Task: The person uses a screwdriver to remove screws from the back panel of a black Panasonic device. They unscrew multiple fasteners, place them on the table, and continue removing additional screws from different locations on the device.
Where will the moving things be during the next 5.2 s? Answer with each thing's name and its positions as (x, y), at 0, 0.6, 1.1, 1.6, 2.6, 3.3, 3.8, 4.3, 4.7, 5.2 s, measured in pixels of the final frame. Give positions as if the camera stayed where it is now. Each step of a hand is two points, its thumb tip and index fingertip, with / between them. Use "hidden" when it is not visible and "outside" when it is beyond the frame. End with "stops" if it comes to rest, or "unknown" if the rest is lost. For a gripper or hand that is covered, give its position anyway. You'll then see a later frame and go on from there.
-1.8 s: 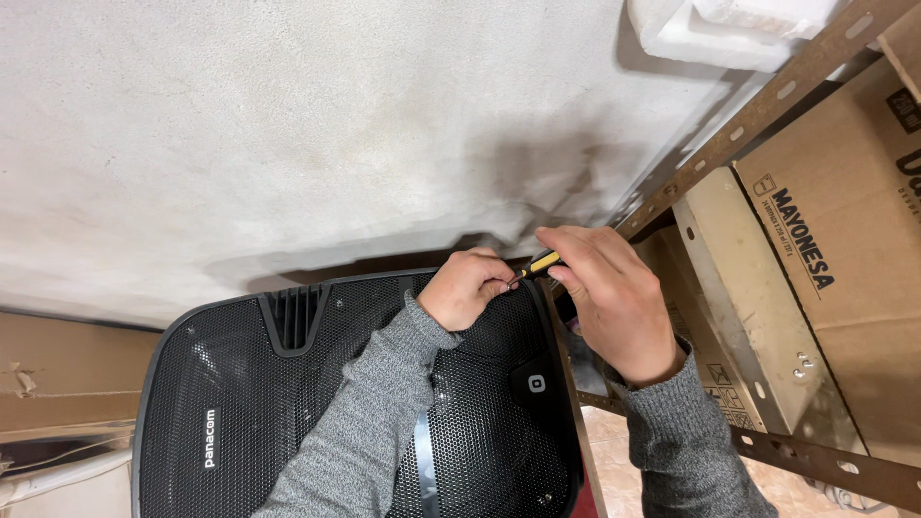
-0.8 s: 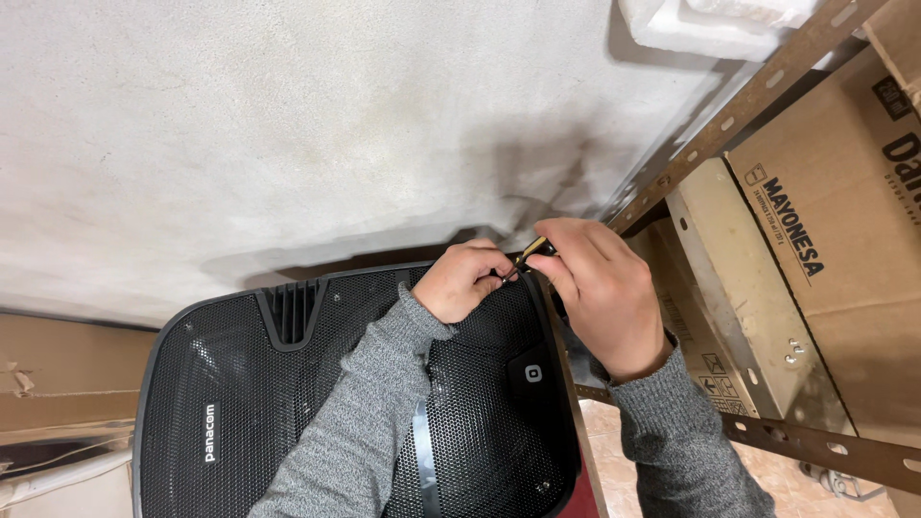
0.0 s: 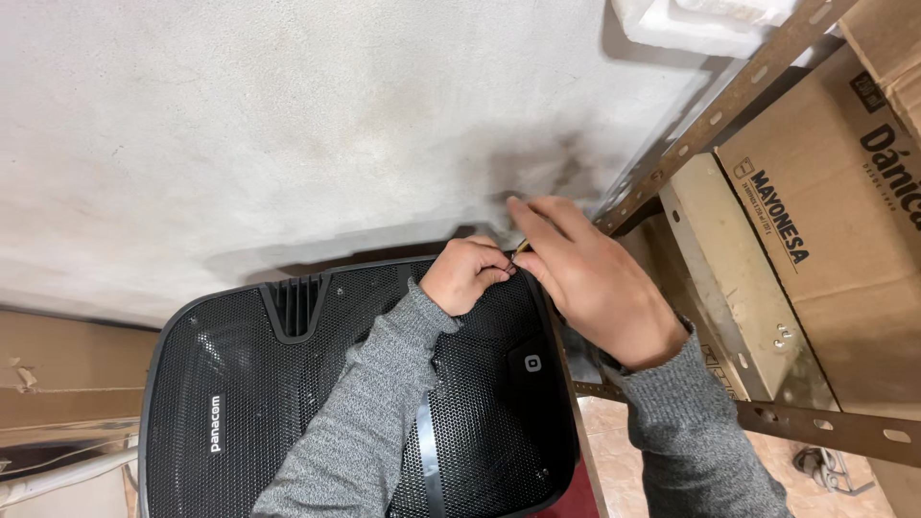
right hand: (519, 245)/(514, 201) (509, 247)/(550, 251) (517, 235)/(535, 229) (514, 239)/(574, 251) (526, 237)/(555, 244) (506, 231)/(544, 222) (533, 238)/(520, 245) (511, 234)/(516, 219) (501, 234)/(554, 227) (535, 248)/(508, 209)

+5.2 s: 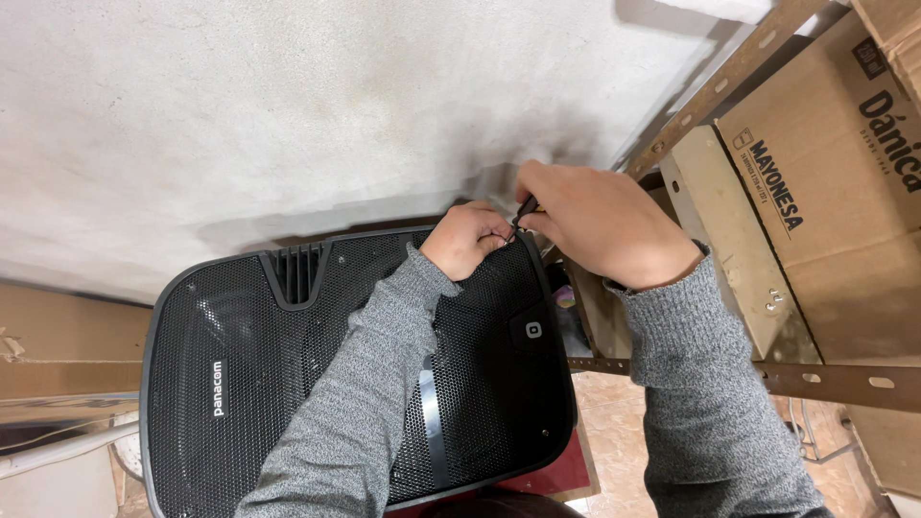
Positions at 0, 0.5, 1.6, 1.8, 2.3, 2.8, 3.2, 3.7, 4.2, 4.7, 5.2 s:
right hand: (539, 214)/(512, 176) (518, 207)/(572, 217) (529, 199)/(513, 190) (513, 206)/(508, 187) (536, 188)/(511, 174) (540, 191)/(528, 170) (511, 194)/(571, 201) (513, 181)/(529, 174) (563, 209)/(511, 174) (529, 195)/(581, 192) (529, 196)/(564, 210)

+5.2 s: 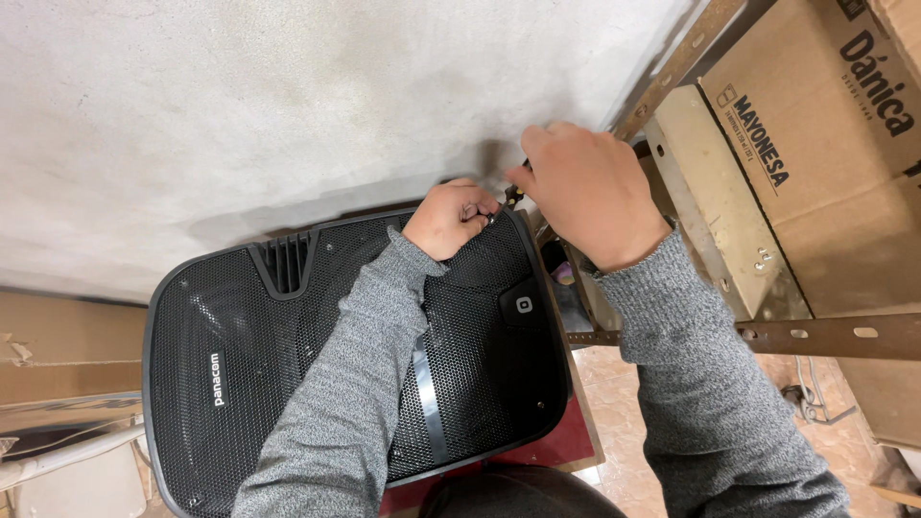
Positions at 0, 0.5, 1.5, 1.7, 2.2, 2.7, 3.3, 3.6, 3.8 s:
yellow and black screwdriver: (520, 181) (504, 189) (504, 170) (503, 172) (507, 175) (508, 184) (507, 196) (517, 184) (521, 176)
right hand: (510, 166)/(547, 178) (523, 175)/(494, 187) (531, 151)/(519, 165) (542, 165)/(508, 169) (502, 169)/(538, 166) (475, 138)/(552, 182) (510, 182)/(523, 180) (544, 176)/(538, 176) (516, 177)/(558, 169)

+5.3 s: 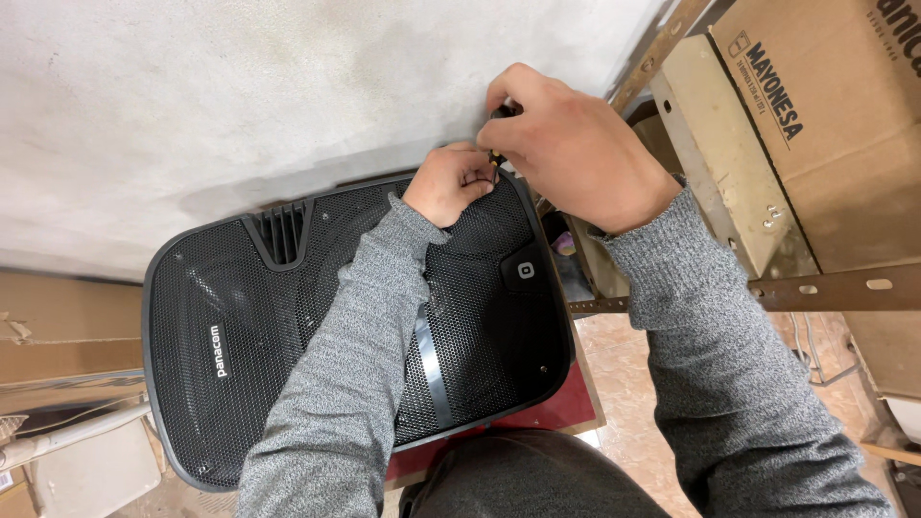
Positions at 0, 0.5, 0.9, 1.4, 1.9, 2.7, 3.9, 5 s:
yellow and black screwdriver: (502, 132) (510, 123) (518, 141) (506, 149) (523, 150) (511, 149) (512, 149) (511, 161)
right hand: (516, 147)/(507, 157) (529, 120)/(526, 102) (489, 124)/(560, 141) (533, 154)/(495, 123) (516, 122)/(569, 129) (524, 153)/(525, 130) (516, 145)/(528, 140) (482, 125)/(523, 113)

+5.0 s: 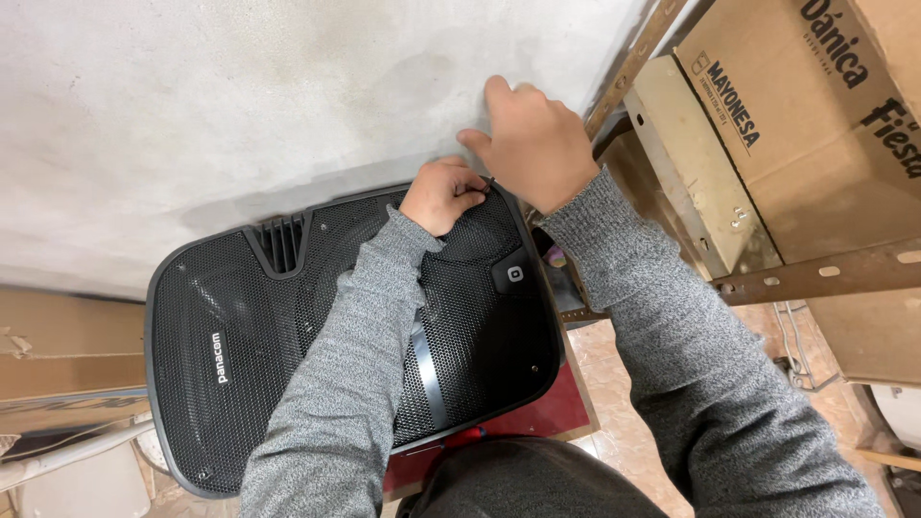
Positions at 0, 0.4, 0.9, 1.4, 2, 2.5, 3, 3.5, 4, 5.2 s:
yellow and black screwdriver: (498, 168) (492, 163) (493, 146) (491, 161) (494, 164) (491, 172) (492, 168) (494, 163) (488, 163) (479, 167)
right hand: (469, 135)/(508, 124) (463, 96)/(459, 131) (464, 142)/(496, 108) (491, 149)/(513, 150) (531, 144)/(512, 156) (498, 172)/(523, 170) (492, 171)/(514, 168) (533, 142)/(515, 152) (521, 145)/(520, 165) (512, 155)/(513, 174)

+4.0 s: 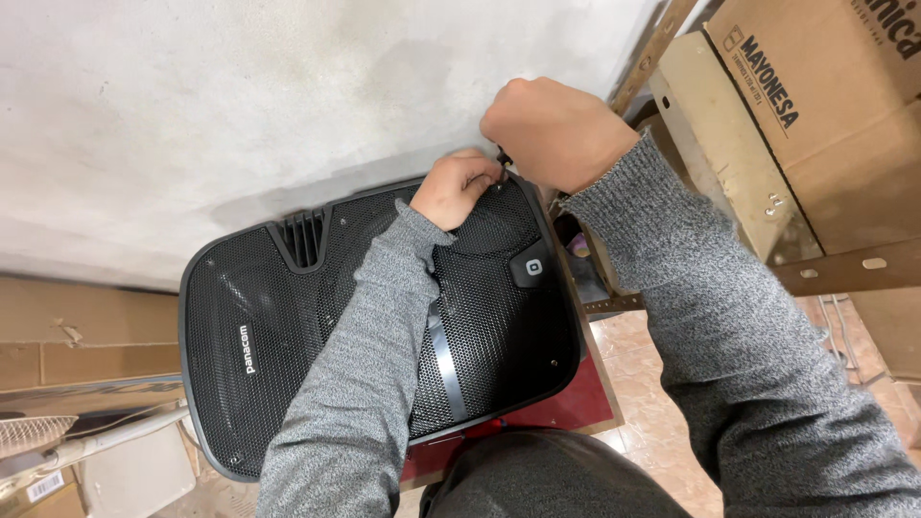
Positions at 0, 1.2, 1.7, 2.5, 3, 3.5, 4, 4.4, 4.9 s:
left hand: (488, 178)/(504, 178) (506, 186)/(504, 187) stops
right hand: (539, 134)/(538, 156) (529, 146)/(530, 165) (506, 148)/(504, 156) (498, 157)/(507, 141) (518, 145)/(504, 128) (501, 159)/(514, 150) (524, 152)/(524, 146) (522, 155)/(517, 134) (513, 145)/(529, 161)

